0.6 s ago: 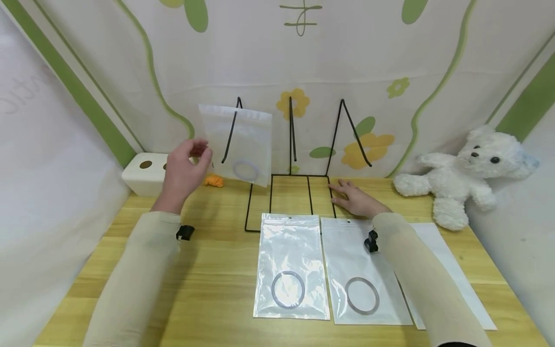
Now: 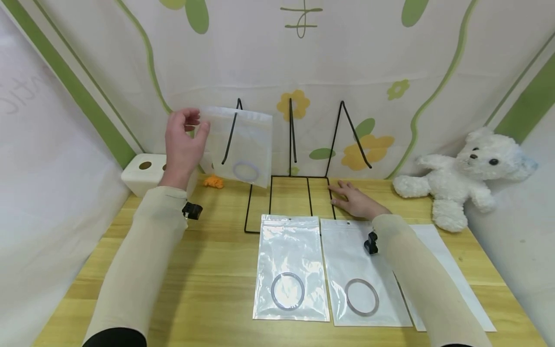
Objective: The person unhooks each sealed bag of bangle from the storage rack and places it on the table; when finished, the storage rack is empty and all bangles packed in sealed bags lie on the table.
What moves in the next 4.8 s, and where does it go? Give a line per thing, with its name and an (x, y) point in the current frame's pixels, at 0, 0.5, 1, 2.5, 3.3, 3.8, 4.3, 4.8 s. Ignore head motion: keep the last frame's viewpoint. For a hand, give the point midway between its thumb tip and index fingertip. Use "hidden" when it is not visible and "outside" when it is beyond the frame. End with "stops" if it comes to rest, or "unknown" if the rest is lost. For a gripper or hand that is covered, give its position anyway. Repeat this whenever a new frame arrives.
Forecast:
sealed bag with purple bangle: (239, 147) (239, 147) (237, 148) (235, 155) (235, 165) (234, 170) (232, 180) (229, 190)
left hand: (200, 115) (199, 115) (199, 117) (194, 125) (191, 136) (188, 141) (183, 151) (177, 161)

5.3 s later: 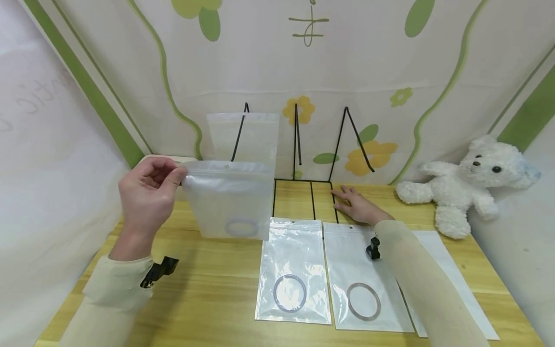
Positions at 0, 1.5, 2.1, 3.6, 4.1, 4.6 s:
sealed bag with purple bangle: (231, 200) (228, 234) (226, 261) (227, 267) stops
left hand: (179, 170) (195, 191) (202, 216) (199, 181) (200, 142) (206, 123)

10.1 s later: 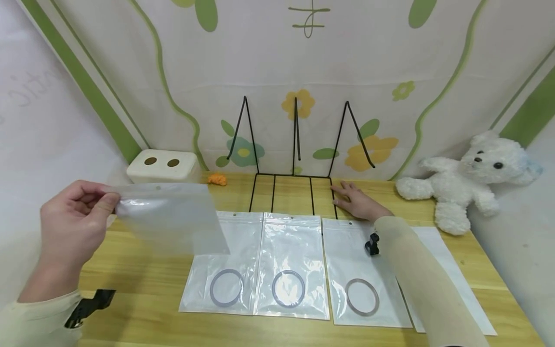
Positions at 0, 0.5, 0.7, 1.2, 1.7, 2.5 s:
sealed bag with white bangle: (172, 219) (135, 242) (132, 242) (153, 255) (158, 258) (159, 259)
left hand: (112, 197) (82, 212) (82, 207) (122, 206) (140, 214) (142, 218)

